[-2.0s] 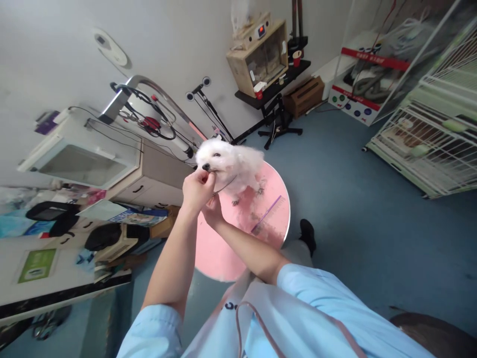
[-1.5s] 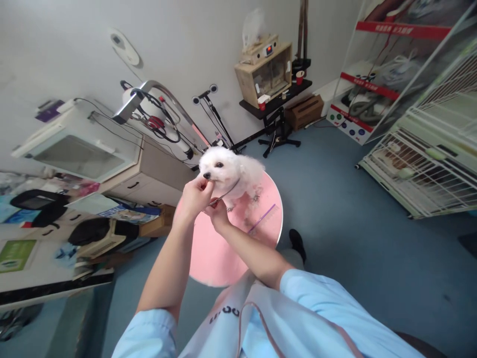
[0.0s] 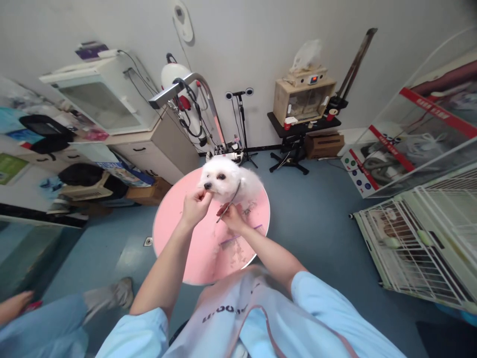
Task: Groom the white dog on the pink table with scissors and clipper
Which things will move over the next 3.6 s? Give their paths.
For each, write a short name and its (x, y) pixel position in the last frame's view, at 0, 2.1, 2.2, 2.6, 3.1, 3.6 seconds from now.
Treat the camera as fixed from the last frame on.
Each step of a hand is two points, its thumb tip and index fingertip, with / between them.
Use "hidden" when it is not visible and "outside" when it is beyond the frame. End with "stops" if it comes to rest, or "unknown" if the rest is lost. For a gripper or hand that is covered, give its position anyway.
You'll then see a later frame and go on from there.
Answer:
silver grooming scissors: (228, 206) (243, 219) (237, 212) (228, 202) (246, 208) (256, 211)
small white dog: (232, 184) (202, 192) (197, 194) (209, 191) (205, 191) (213, 188)
left hand: (211, 193)/(201, 204) (220, 193)/(215, 195) (213, 198)/(206, 198) (209, 190)/(206, 187) (225, 193)/(223, 201) (235, 196)/(240, 201)
right hand: (218, 217)/(224, 211) (252, 224)/(248, 224) (245, 218)/(244, 218) (237, 209)/(237, 209) (247, 214)/(247, 211) (253, 216)/(253, 211)

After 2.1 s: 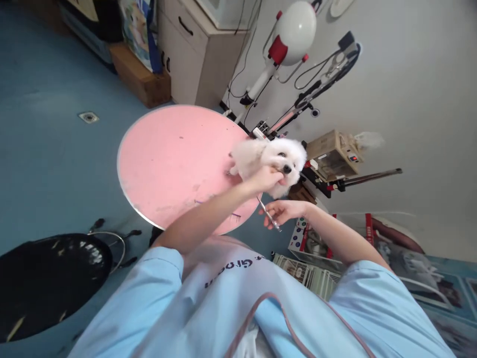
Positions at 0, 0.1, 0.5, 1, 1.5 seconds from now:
silver grooming scissors: (267, 212) (270, 204) (271, 188) (277, 206) (276, 214)
left hand: (282, 179)/(285, 178) (275, 177)/(279, 174) (272, 164)/(275, 161) (285, 182)/(283, 189) (287, 192)/(285, 199)
right hand: (276, 225)/(263, 218) (282, 218)/(266, 211) (280, 204)/(268, 199) (279, 214)/(270, 207) (271, 215)/(269, 210)

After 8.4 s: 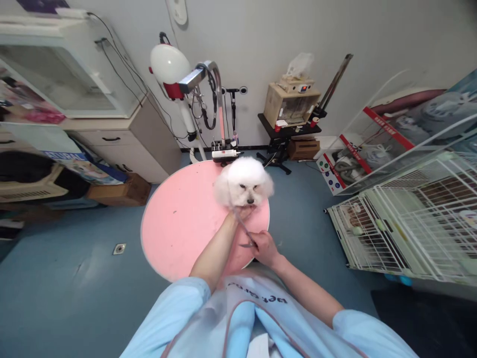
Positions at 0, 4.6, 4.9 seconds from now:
silver grooming scissors: (246, 232) (246, 219) (263, 227)
right hand: (252, 242)/(247, 241) (260, 235)/(253, 230) (263, 245)/(266, 247)

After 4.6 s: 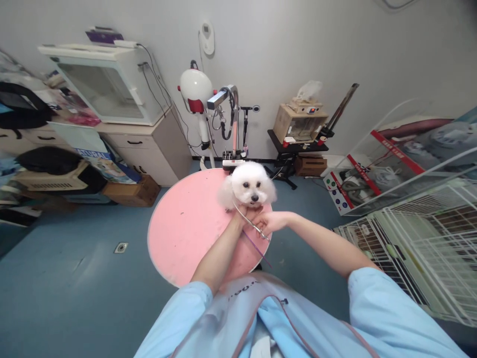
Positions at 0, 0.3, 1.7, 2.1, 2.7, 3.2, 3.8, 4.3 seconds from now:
silver grooming scissors: (252, 224) (266, 235) (256, 213) (256, 213) (256, 215) (253, 218) (249, 215) (250, 212)
right hand: (264, 240)/(257, 235) (265, 253)/(269, 256) (249, 219)/(249, 212) (248, 220)/(249, 213) (248, 223)/(248, 213) (242, 228)/(247, 221) (243, 220)/(247, 213) (247, 214)/(248, 208)

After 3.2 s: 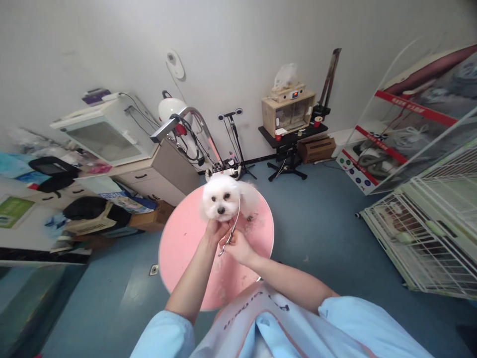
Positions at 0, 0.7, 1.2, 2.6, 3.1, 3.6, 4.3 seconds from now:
silver grooming scissors: (231, 233) (230, 229) (234, 225) (215, 263) (231, 265) (247, 249) (271, 224)
purple comb: (255, 257) (255, 257) (255, 257) (212, 254) (229, 249) (244, 238) (269, 220)
small white dog: (227, 199) (227, 198) (227, 198) (221, 193) (207, 194) (210, 196) (231, 205)
left hand: (221, 206)/(227, 203) (222, 207)/(228, 206) (225, 208)/(227, 205) (212, 200)/(214, 206) (204, 203)/(202, 209) (207, 204)/(203, 210) (228, 225)/(230, 230)
right hand: (220, 246)/(225, 237) (223, 236)/(228, 227) (230, 227)/(231, 221) (229, 254)/(225, 248) (229, 268)/(232, 257) unknown

